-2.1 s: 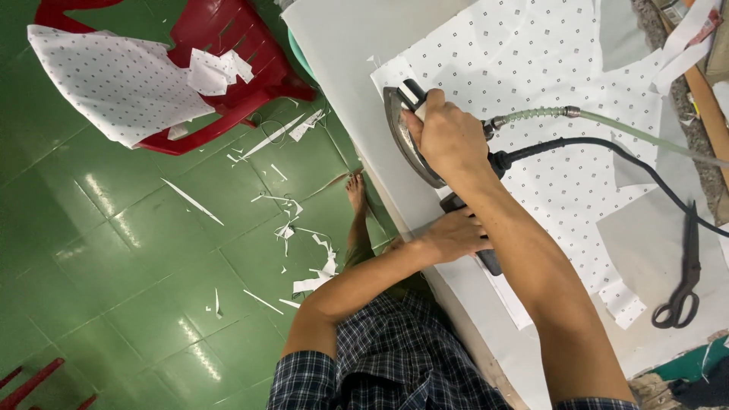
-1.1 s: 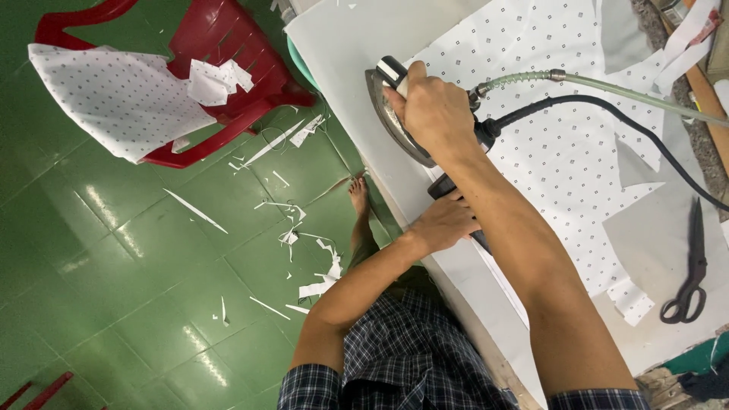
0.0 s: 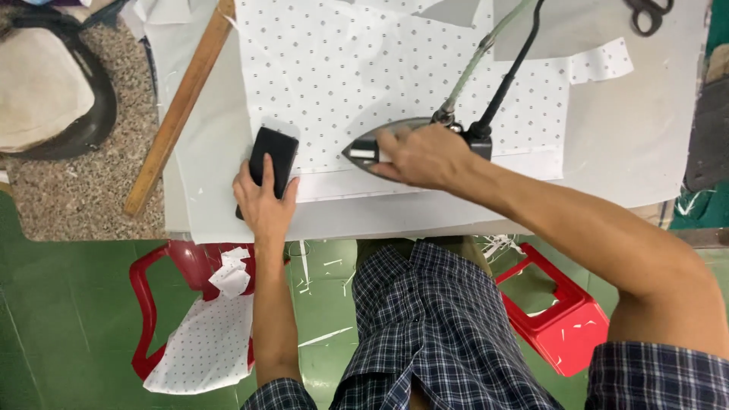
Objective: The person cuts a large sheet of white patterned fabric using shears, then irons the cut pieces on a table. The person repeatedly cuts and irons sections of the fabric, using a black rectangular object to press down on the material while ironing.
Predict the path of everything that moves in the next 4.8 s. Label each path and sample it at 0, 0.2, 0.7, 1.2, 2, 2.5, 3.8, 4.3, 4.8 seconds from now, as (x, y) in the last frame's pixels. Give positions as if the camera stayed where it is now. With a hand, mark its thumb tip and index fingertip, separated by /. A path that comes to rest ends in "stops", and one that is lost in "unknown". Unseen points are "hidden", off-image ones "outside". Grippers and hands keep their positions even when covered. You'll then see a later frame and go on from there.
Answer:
steam iron: (416, 150) (424, 172) (566, 170) (624, 139) (614, 149) (634, 188) (716, 145) stops
black rectangular pressing block: (268, 171) (282, 173) (324, 170) (519, 172) (300, 189) (512, 169) (630, 147) (630, 147) (633, 141)
large black shears: (646, 11) (646, 11) (646, 11) (646, 11) (646, 11) (646, 11) outside (629, 21) (624, 16)
left hand: (293, 178)/(268, 155) (303, 185)/(292, 159) (351, 175)/(344, 148) (537, 187)/(538, 161) (322, 185)/(295, 174) (525, 188)/(533, 162) (435, 229)/(402, 219) (470, 193)/(447, 160) (654, 178)/(646, 136)
right hand: (371, 171)/(379, 138) (396, 196)/(399, 164) (570, 193)/(570, 163) (658, 145)/(674, 110) (625, 148)/(644, 126) (686, 191)/(698, 169) (634, 16)/outside (621, 74)/(633, 56) outside

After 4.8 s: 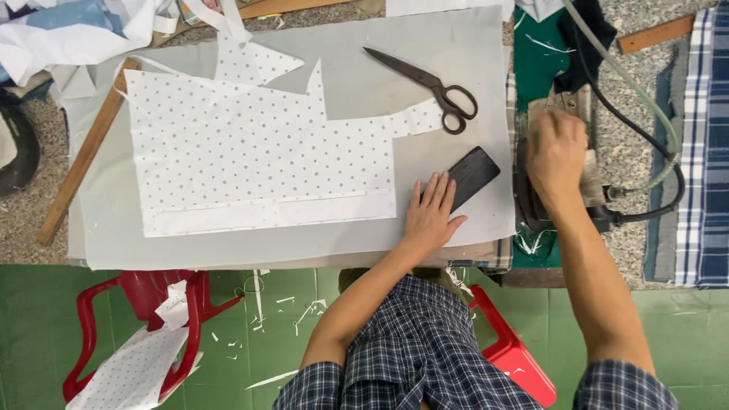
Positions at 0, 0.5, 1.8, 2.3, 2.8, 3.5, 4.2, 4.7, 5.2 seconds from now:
steam iron: (558, 182) (564, 175) (176, 220) (166, 191) (486, 159) (553, 192) stops
black rectangular pressing block: (458, 184) (425, 211) hidden (284, 211) (292, 207) (467, 202) (438, 122) stops
large black shears: (433, 85) (433, 85) (433, 85) (433, 85) (433, 85) (433, 85) (438, 115) (391, 264) (362, 283)
large white patterned fabric sheet: (256, 154) (256, 154) (256, 154) (256, 154) (256, 154) (256, 154) (256, 154) (239, 157) (233, 152)
left hand: (467, 218)/(454, 180) (431, 232)/(431, 203) (311, 219)/(306, 203) (296, 223)/(294, 202) (303, 224)/(303, 195) (468, 223)/(483, 195) (231, 205)/(205, 186) (169, 190)/(153, 168) (271, 238)/(263, 205)
right hand: (530, 134)/(538, 114) (563, 156)/(577, 157) (131, 243)/(140, 222) (136, 221)/(127, 194) (470, 144)/(504, 134) (495, 122)/(498, 103) (431, 164)/(448, 146) (381, 302)/(386, 293) (356, 310)/(356, 318)

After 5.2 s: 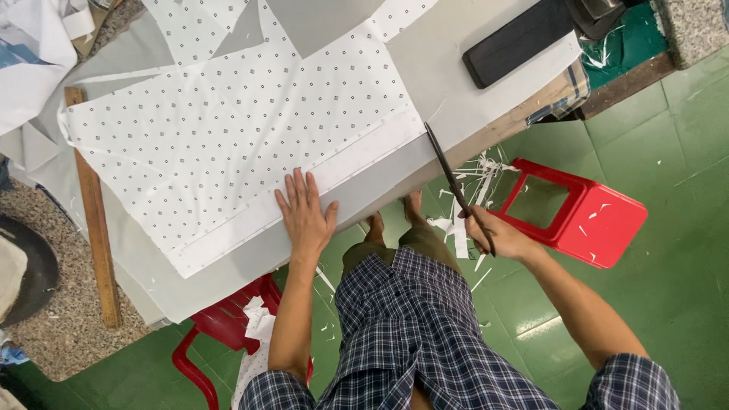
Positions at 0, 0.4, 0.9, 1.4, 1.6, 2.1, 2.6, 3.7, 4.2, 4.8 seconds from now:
large black shears: (456, 189) (492, 135) outside (473, 44) (478, 39) (442, 74) (436, 83) (408, 102) (379, 119) (370, 123)
large white patterned fabric sheet: (245, 137) (320, 90) stops
left hand: (335, 200)/(308, 173) (343, 196)/(313, 171) (365, 176)/(330, 171) (410, 137)/(377, 160) (410, 136)/(379, 159) (406, 135)/(376, 155) (405, 136)/(375, 155) (406, 139)/(377, 155) (357, 161)/(326, 182) (360, 160)/(330, 179)
right hand: (463, 218)/(462, 228) (483, 179)/(506, 162) (476, 12)/outside (527, 28)/(513, 28) (523, 17)/(519, 18) (483, 58)/(496, 52) (476, 70)/(486, 62) (447, 92)/(455, 82) (411, 107)/(432, 95) (399, 114)/(424, 100)

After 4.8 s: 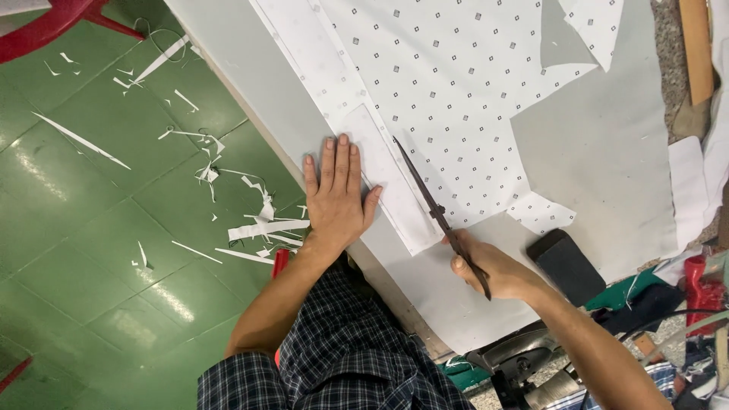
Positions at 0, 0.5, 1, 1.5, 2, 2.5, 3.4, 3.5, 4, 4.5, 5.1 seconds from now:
large black shears: (437, 213) (414, 179) (409, 165) (396, 145) (377, 109) (372, 94) (355, 69) (349, 57) (327, 23) outside outside
left hand: (382, 187)/(356, 145) (382, 188)/(356, 145) (351, 130)/(308, 74) (352, 128)/(309, 72) (349, 126)/(307, 70) (341, 124)/(298, 67) (272, 5)/outside (272, 4)/outside (268, 1)/outside outside outside
right hand: (448, 252)/(446, 255) (423, 220)/(422, 222) (419, 205)/(421, 213) (401, 187)/(408, 196) (382, 152)/(391, 160) (383, 132)/(391, 154) (359, 101)/(373, 131) (350, 91)/(367, 122) (323, 61)/(344, 90) (295, 4)/(324, 51) outside/(310, 28)

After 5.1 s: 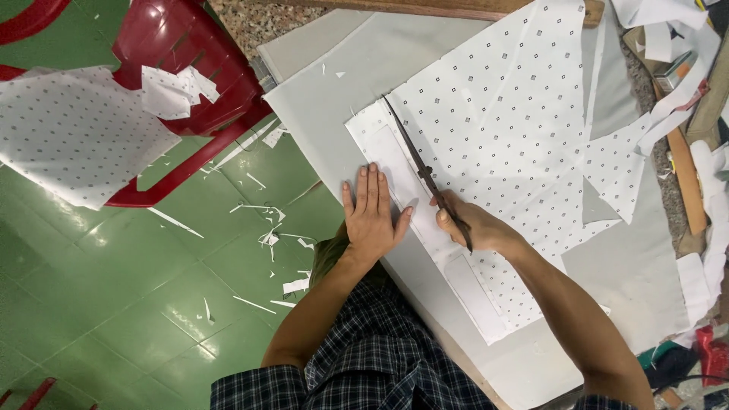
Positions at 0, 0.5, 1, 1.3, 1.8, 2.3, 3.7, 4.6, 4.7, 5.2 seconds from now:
large black shears: (425, 172) (451, 209) (437, 258) (328, 239) (306, 172) (314, 174) (414, 297) (423, 310) (426, 329) (461, 409)
left hand: (411, 206)/(383, 172) (411, 208)/(384, 174) (375, 216)/(371, 179) (333, 144)/(344, 124) (339, 126)/(347, 126) (338, 126)/(344, 129) (376, 217)/(397, 187) (374, 216)/(397, 188) (374, 216)/(398, 189) (447, 334)/(473, 314)
right hand: (435, 207)/(435, 214) (441, 246)/(435, 235) (406, 285)/(403, 276) (310, 270)/(302, 271) (272, 192)/(251, 182) (280, 196)/(255, 195) (372, 305)/(358, 287) (383, 317)/(365, 305) (381, 339)/(367, 320) outside/(404, 396)

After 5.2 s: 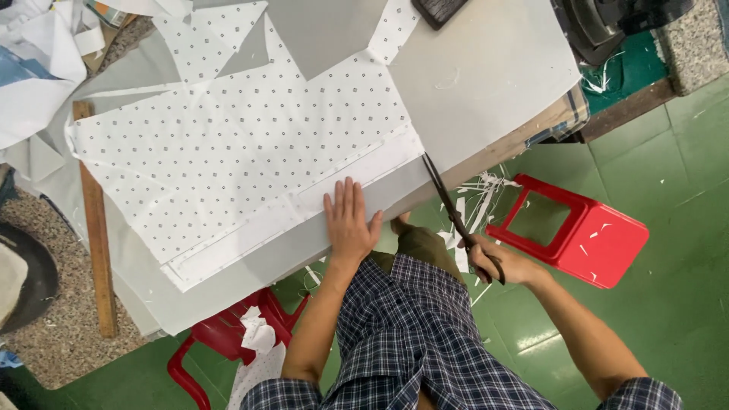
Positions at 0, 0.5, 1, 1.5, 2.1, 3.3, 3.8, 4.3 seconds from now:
large black shears: (454, 216) (439, 195) (433, 184) (464, 145) (415, 88) outside stops
large white patterned fabric sheet: (245, 148) (245, 148) (245, 148) (245, 148) (245, 148) (124, 151) (116, 165) (116, 165)
white interfaced fabric strip: (230, 244) (230, 244) (230, 244) (230, 244) (230, 244) (230, 244) (226, 239) (190, 242)
left hand: (379, 209)/(357, 181) (399, 188)/(372, 161) (398, 189)/(372, 161) (393, 182)/(367, 156) (337, 136)/(306, 130) (113, 166)/(83, 159) (282, 250)/(259, 221) (242, 214)/(201, 203)
right hand: (469, 243)/(461, 256) (445, 229)/(444, 234) (437, 217)/(440, 222) (480, 170)/(483, 191) (429, 117)/(442, 135) (416, 104)/(425, 77) (446, 166)/(466, 149) (617, 102)/(646, 90)

